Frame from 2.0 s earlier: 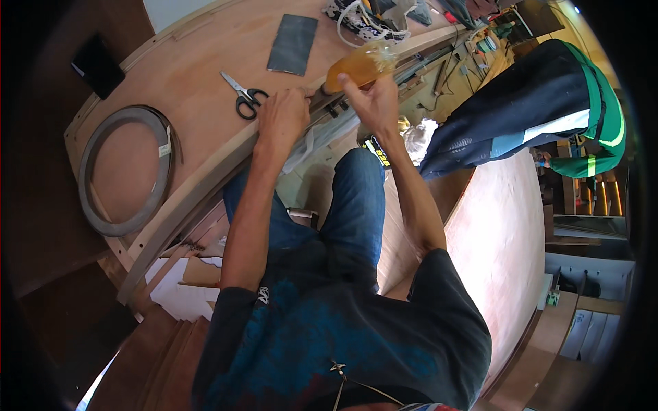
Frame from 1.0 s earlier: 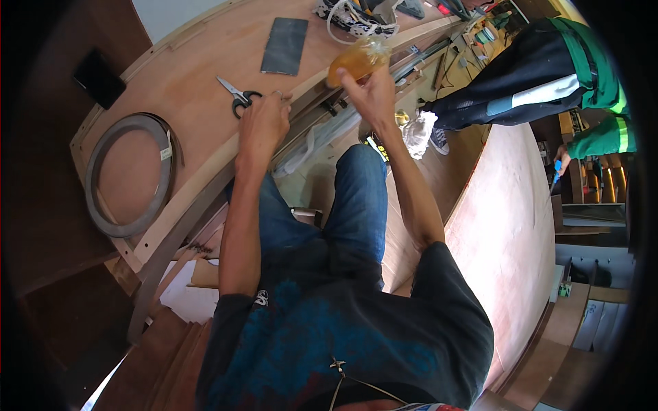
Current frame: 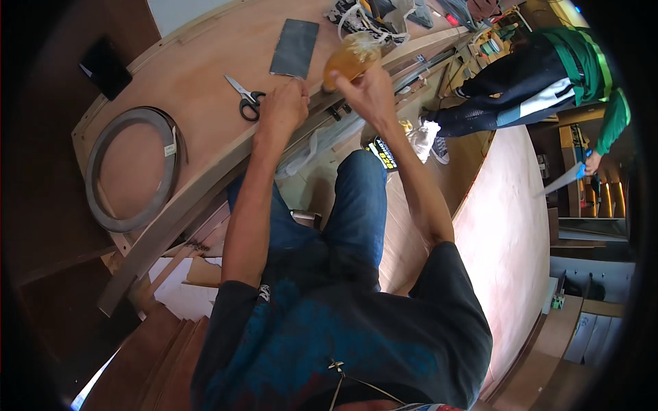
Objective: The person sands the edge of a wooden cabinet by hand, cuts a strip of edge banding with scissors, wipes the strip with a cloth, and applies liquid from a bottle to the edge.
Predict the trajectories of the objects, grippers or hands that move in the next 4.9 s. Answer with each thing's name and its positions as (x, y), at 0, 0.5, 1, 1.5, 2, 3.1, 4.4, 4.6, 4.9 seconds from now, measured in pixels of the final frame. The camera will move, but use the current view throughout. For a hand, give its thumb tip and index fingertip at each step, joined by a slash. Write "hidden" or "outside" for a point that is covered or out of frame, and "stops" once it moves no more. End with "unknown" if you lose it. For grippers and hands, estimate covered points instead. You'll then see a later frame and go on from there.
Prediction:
plastic bottle of amber glue: (351, 60) (370, 62) (401, 61) (371, 58) (354, 63) (357, 76) (363, 58) (349, 64) (362, 66)
cut strip of edge banding: (214, 175) (218, 173) (223, 169) (227, 155) (234, 151) (263, 138) (246, 135) stops
right hand: (338, 69)/(360, 51) (353, 72)/(374, 57) (386, 63)/(397, 54) (353, 70)/(375, 54) (345, 69)/(369, 53) (349, 79)/(366, 65) (347, 66)/(371, 52) (338, 72)/(362, 55) (350, 73)/(375, 59)

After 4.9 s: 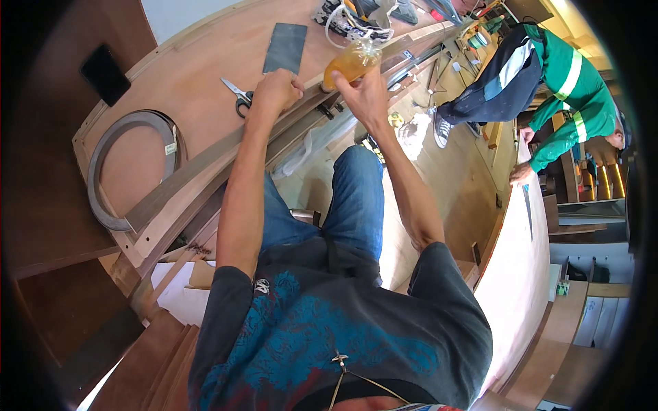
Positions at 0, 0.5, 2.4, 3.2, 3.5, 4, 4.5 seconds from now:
plastic bottle of amber glue: (352, 63) (365, 66) (358, 63) (346, 59) (336, 59) (352, 52) (346, 61)
cut strip of edge banding: (242, 135) (276, 111) (285, 105) (293, 98) (295, 97) (300, 89) (283, 106)
left hand: (298, 92)/(298, 89) (276, 107)/(276, 103) (288, 100)/(290, 98) (295, 93)/(288, 86) (296, 94)/(288, 89) (297, 93)/(287, 90) (266, 109)/(261, 108)
right hand: (341, 70)/(363, 55) (359, 67)/(370, 58) (346, 71)/(364, 58) (333, 68)/(357, 53) (327, 69)/(352, 53) (334, 63)/(358, 50) (333, 71)/(355, 57)

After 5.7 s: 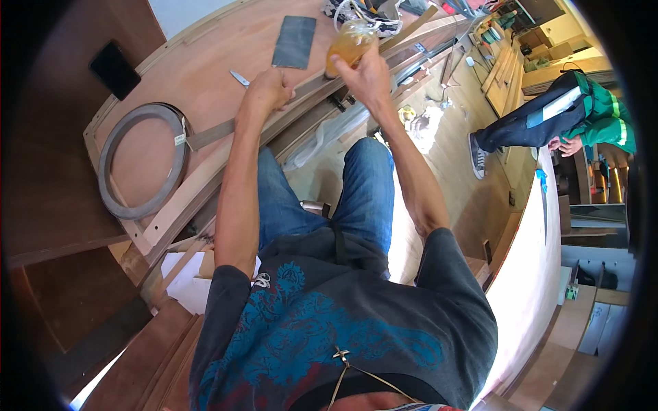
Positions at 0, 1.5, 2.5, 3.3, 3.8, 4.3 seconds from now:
plastic bottle of amber glue: (351, 45) (391, 47) (348, 47) (354, 46) (350, 57) (370, 53)
cut strip of edge banding: (303, 89) (307, 86) (312, 83) (316, 82) (311, 84) (319, 79)
left hand: (291, 91)/(286, 95) (276, 97)/(273, 94) (289, 91)/(288, 90) (291, 92)/(288, 88) (275, 100)/(271, 97) (285, 93)/(283, 90)
right hand: (334, 58)/(357, 39) (373, 49)/(391, 41) (331, 58)/(355, 43) (336, 56)/(362, 42) (340, 64)/(365, 51) (358, 56)/(370, 49)

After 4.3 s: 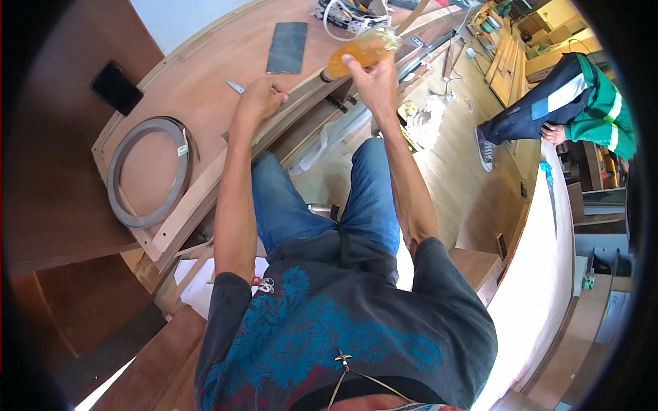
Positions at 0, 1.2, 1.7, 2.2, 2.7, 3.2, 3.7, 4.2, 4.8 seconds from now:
plastic bottle of amber glue: (361, 52) (323, 52) (338, 54) (371, 50) (339, 48) (324, 52) (345, 50) (362, 44) (322, 57)
cut strip of edge banding: (316, 82) (305, 92) (311, 86) (330, 78) (322, 83) (314, 88) (324, 83) (331, 75) (316, 88)
left hand: (284, 98)/(281, 96) (285, 98)/(282, 97) (265, 111)/(264, 107) (277, 102)/(276, 100) unknown
right hand: (349, 56)/(361, 48) (315, 65)/(338, 43) (329, 62)/(353, 46) (358, 53)/(369, 45) (325, 59)/(347, 38) (314, 63)/(336, 41) (331, 62)/(353, 46) (347, 51)/(366, 38) (314, 68)/(335, 48)

